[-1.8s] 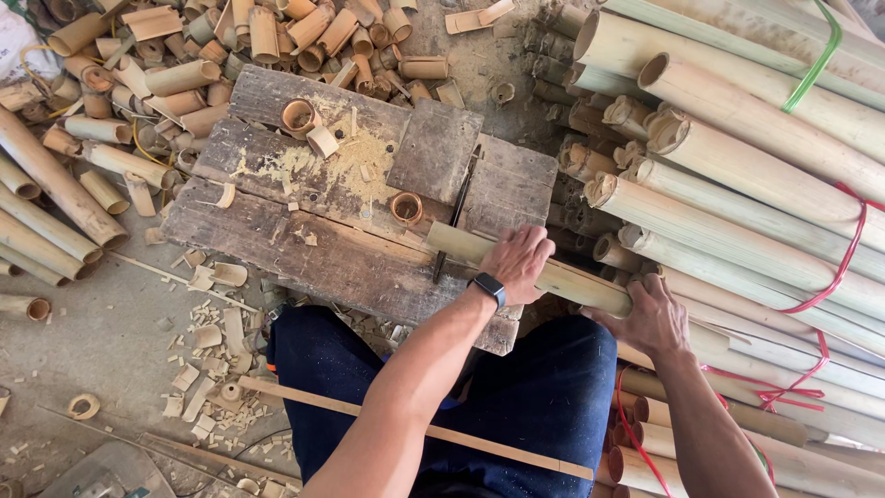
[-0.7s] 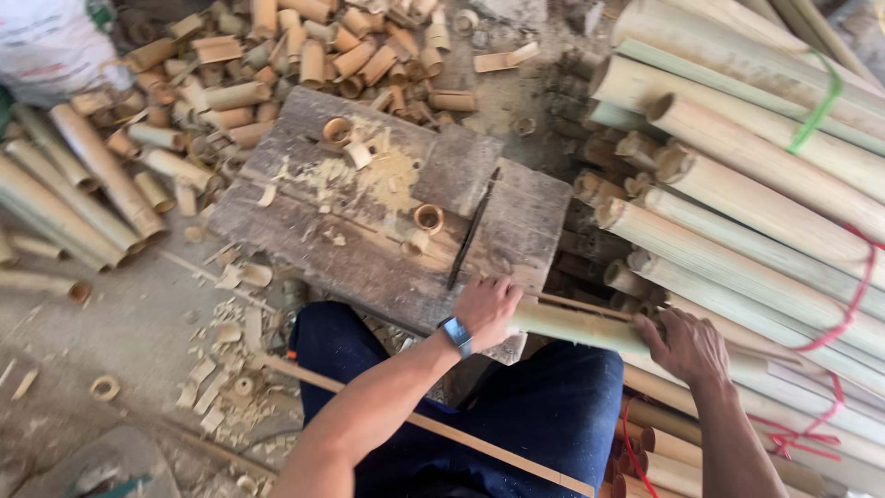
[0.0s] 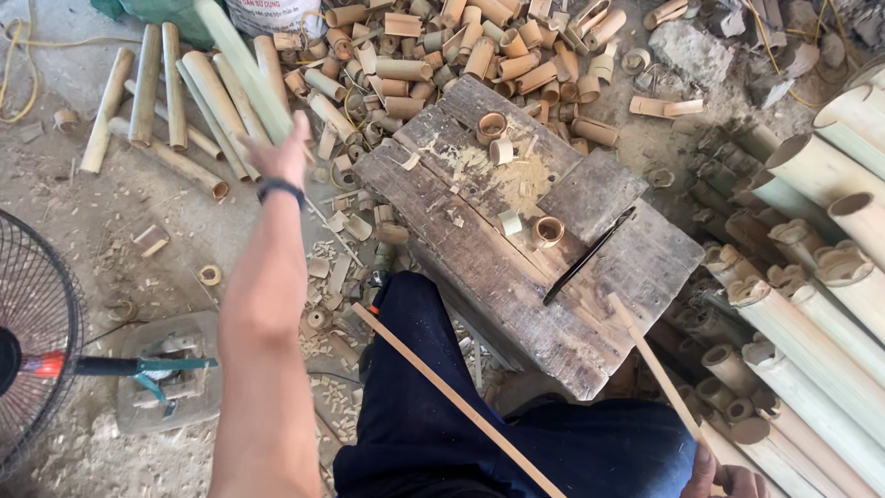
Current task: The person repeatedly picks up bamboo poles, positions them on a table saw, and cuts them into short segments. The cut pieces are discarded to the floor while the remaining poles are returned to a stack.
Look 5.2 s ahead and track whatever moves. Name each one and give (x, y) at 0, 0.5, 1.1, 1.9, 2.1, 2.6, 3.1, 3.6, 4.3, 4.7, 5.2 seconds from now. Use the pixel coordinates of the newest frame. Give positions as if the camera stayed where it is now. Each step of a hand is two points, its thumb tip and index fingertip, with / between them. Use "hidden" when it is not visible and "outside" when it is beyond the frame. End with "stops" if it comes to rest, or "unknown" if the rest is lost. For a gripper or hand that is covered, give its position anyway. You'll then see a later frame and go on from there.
pale bamboo tube: hidden hidden (731, 487) (715, 487) outside (742, 467) (611, 425) (603, 420) (593, 420) (609, 421) (623, 430)
thin bamboo measuring stick: (666, 385) outside outside outside outside outside (657, 447) (614, 420) (606, 419) (613, 415) (643, 427)
long flat bamboo strip: (459, 401) (459, 401) (459, 401) (459, 401) (459, 401) (459, 401) (459, 401) (459, 401) (459, 401) (459, 401) (464, 339)
left hand: (302, 115)/(231, 134) (679, 348)/(688, 326) (657, 431)/(635, 416) (617, 445)/(626, 406) (625, 448)/(628, 417) (601, 410)/(637, 367) (466, 367)/(505, 325) (482, 315)/(487, 315) (481, 306)/(476, 302) (518, 314)/(511, 295) (565, 429)/(594, 432)
right hand: (707, 444)/(709, 462) outside outside outside outside outside (695, 487)/(699, 467) (672, 473)/(681, 448) (651, 465)/(661, 443) (641, 470)/(662, 445) outside/(685, 460)

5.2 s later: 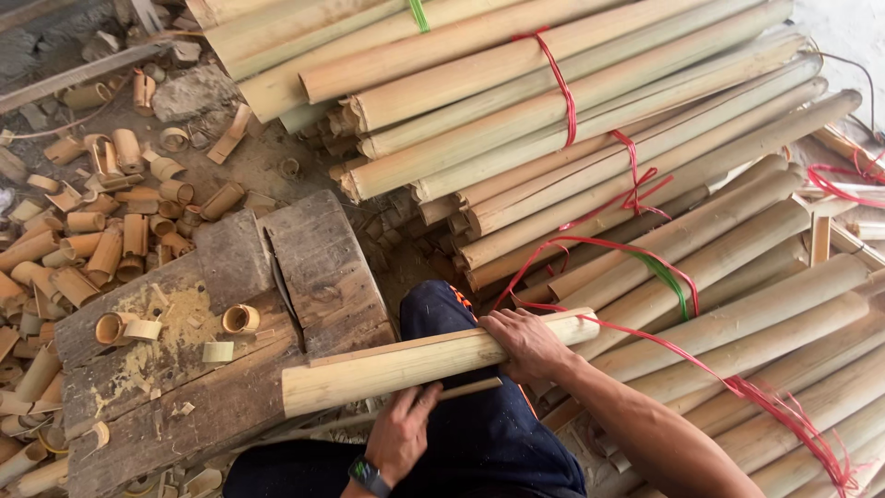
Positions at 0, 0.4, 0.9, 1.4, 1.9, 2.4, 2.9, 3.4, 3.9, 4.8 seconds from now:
pale bamboo tube: (440, 358) (436, 306) (397, 359) (404, 328) (410, 290) (412, 280) (417, 273) (422, 267) (421, 263) (420, 340)
thin bamboo measuring stick: (445, 339) (445, 288) (412, 349) (424, 338) (432, 276) (432, 265) (434, 257) (442, 250) (441, 248) (485, 237)
long flat bamboo strip: (373, 415) (460, 433) (436, 469) stops
left hand: (425, 405)/(437, 380) (467, 417)/(454, 384) (380, 417)/(367, 348) (384, 401)/(373, 344) (418, 320)/(389, 283) (422, 304)/(387, 274) (421, 301)/(387, 269) (424, 291)/(402, 262) (426, 287)/(403, 256) (370, 412)/(354, 377)
right hand: (504, 361)/(480, 321) (499, 317)/(483, 276) (479, 368)/(452, 338) (484, 347)/(452, 312) (476, 298)/(450, 264) (474, 285)/(449, 252) (476, 283)/(458, 246) (480, 279)/(493, 235) (473, 276)/(501, 237) (490, 249)/(513, 235)

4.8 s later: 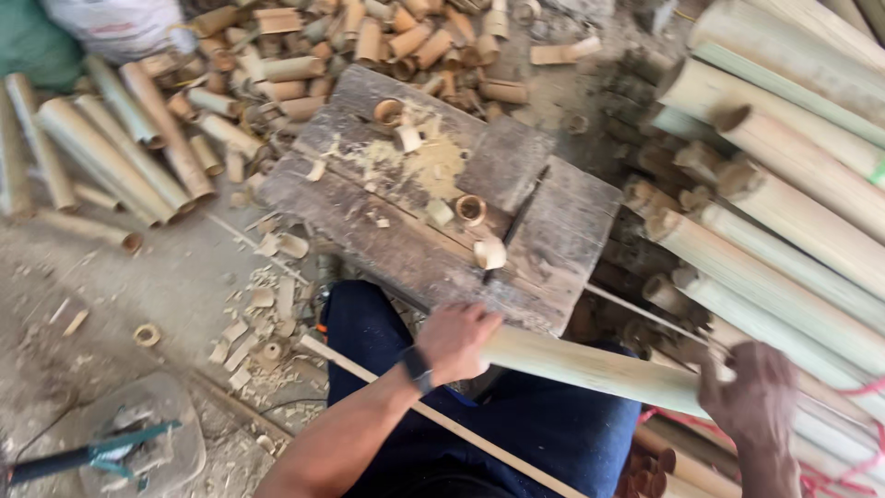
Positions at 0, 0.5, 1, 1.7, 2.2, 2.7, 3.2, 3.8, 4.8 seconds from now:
pale bamboo tube: (608, 373) (249, 273) (116, 110) stops
pale bamboo tube: hidden hidden hidden hidden hidden hidden outside outside (659, 389)
thin bamboo measuring stick: (705, 343) (638, 318) (657, 403) (666, 405) (501, 214) (595, 256) outside outside (651, 338)
left hand: (479, 356)/(492, 319) (304, 325)/(299, 317) (455, 250)/(452, 252) (406, 164)/(360, 121) (384, 263)/(363, 243) (558, 315)/(559, 299) outside/(689, 474) outside (635, 361)/(650, 317)
right hand: (702, 358)/(732, 369) (677, 381)/(691, 406) (660, 433)/(670, 454) (588, 354)/(577, 336) (513, 228)/(515, 225) (620, 302)/(620, 300) outside outside (682, 445)/(697, 408)

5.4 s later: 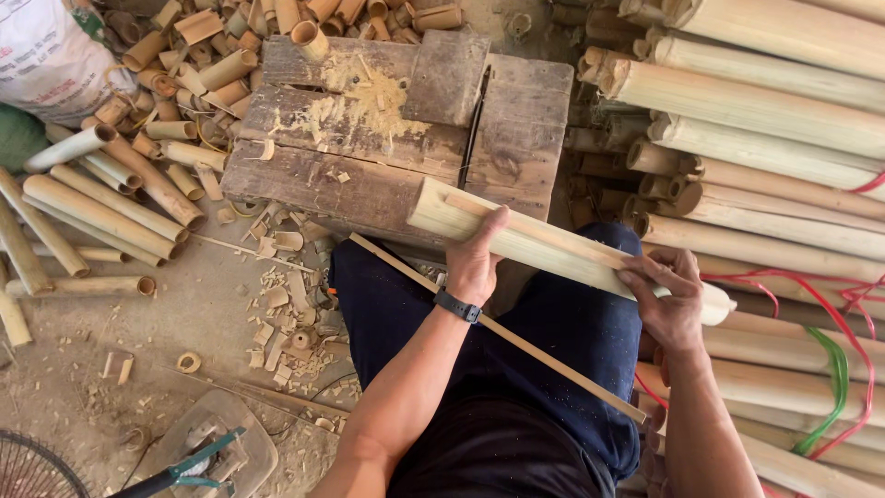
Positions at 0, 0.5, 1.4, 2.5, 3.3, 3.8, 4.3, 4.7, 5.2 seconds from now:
pale bamboo tube: (567, 256) (541, 254) (545, 238) (623, 195) (615, 185) (617, 185) (637, 188) (567, 211) (191, 277)
thin bamboo measuring stick: (581, 245) (541, 245) (549, 225) (615, 174) (620, 163) (629, 177) (640, 192) (648, 205) (620, 241)
left hand: (501, 219)/(491, 210) (436, 226)/(435, 219) (469, 210)/(470, 222) (567, 197)/(567, 162) (570, 185)/(566, 153) (583, 204)/(571, 150) (562, 200)/(563, 155) (452, 299)/(442, 253) (251, 286)/(245, 289)
right hand: (624, 275)/(629, 259) (580, 259)/(584, 249) (589, 269)/(590, 230) (627, 217)/(650, 173) (630, 212)/(672, 178) (636, 186)/(681, 195) (648, 160)/(693, 196) (713, 229)/(725, 245) (687, 232)/(700, 252)

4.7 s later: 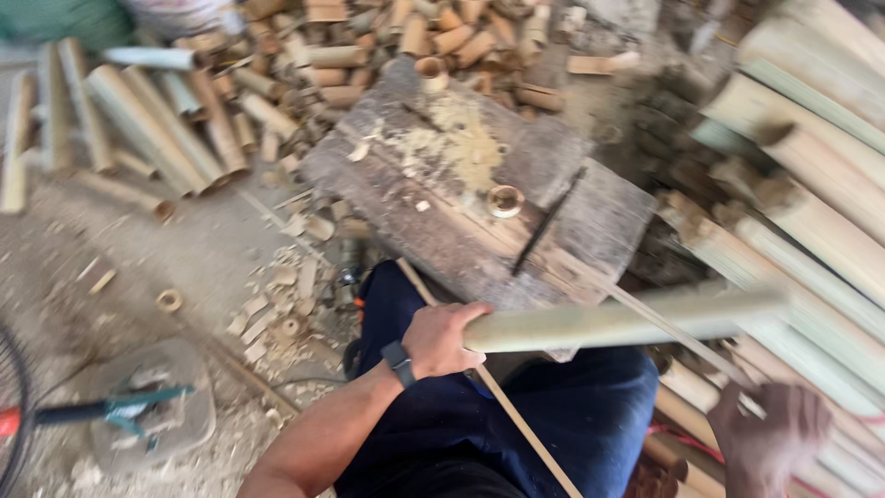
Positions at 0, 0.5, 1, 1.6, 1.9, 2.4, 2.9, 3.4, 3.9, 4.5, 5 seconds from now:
pale bamboo tube: (622, 321) (238, 232) hidden hidden hidden hidden hidden hidden hidden hidden hidden
pale bamboo tube: hidden hidden hidden outside outside (744, 393) (595, 367) (608, 368) (748, 354) (694, 298) (683, 283)
thin bamboo measuring stick: (684, 339) (634, 355) (796, 454) outside outside (789, 435) (552, 340) (561, 341) (659, 330) (664, 300) (665, 294)
long flat bamboo strip: (491, 383) (491, 383) (491, 383) (504, 454) (472, 421) stops
left hand: (478, 358)/(484, 309) (276, 263)/(263, 261) (562, 335)/(572, 304) (511, 450)/(514, 442) (644, 459)/(661, 424) (545, 368)/(566, 321) (425, 296)/(426, 290) (438, 291)/(442, 292) (599, 340)/(631, 301) (611, 312)/(631, 278) (609, 282)/(618, 266)
right hand: (740, 387)/(747, 406) (701, 374)/(707, 396) outside outside outside (792, 459)/(809, 448) (619, 370)/(619, 356) (606, 377)/(616, 353) (662, 377)/(688, 349) (669, 347)/(690, 318) (665, 339)/(701, 309)

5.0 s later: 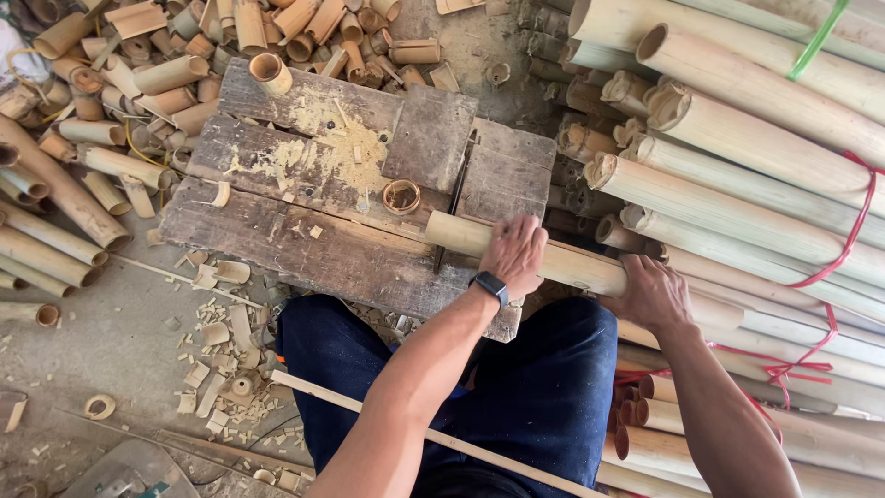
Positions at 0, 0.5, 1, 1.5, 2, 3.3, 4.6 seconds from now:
pale bamboo tube: (584, 271) (590, 271) (587, 273) (576, 340) (160, 310) hidden hidden
thin bamboo measuring stick: (588, 255) (590, 271) (592, 289) (594, 309) (560, 288) (688, 452) hidden
cream bamboo ring: (401, 198) (401, 198) (401, 198) (401, 198) (401, 198) (383, 64) hidden
cream bamboo ring: hidden hidden hidden (428, 230) (428, 230) (389, 73) hidden
bamboo bundle with green and red ties: (766, 443) (766, 443) (766, 443) (766, 443) (766, 443) (766, 443) outside
left hand: (533, 255)/(538, 237) (551, 278)/(549, 235) (559, 295)/(549, 243) (450, 354)/(457, 310) (231, 351)/(216, 342) (369, 97)/(338, 80) (762, 456)/(721, 400)
right hand: (597, 301)/(624, 261) (593, 303)/(636, 281) (597, 287)/(635, 292) (602, 308)/(628, 307) (617, 338)/(634, 355) (694, 461)/(694, 485) (875, 452)/(850, 459)

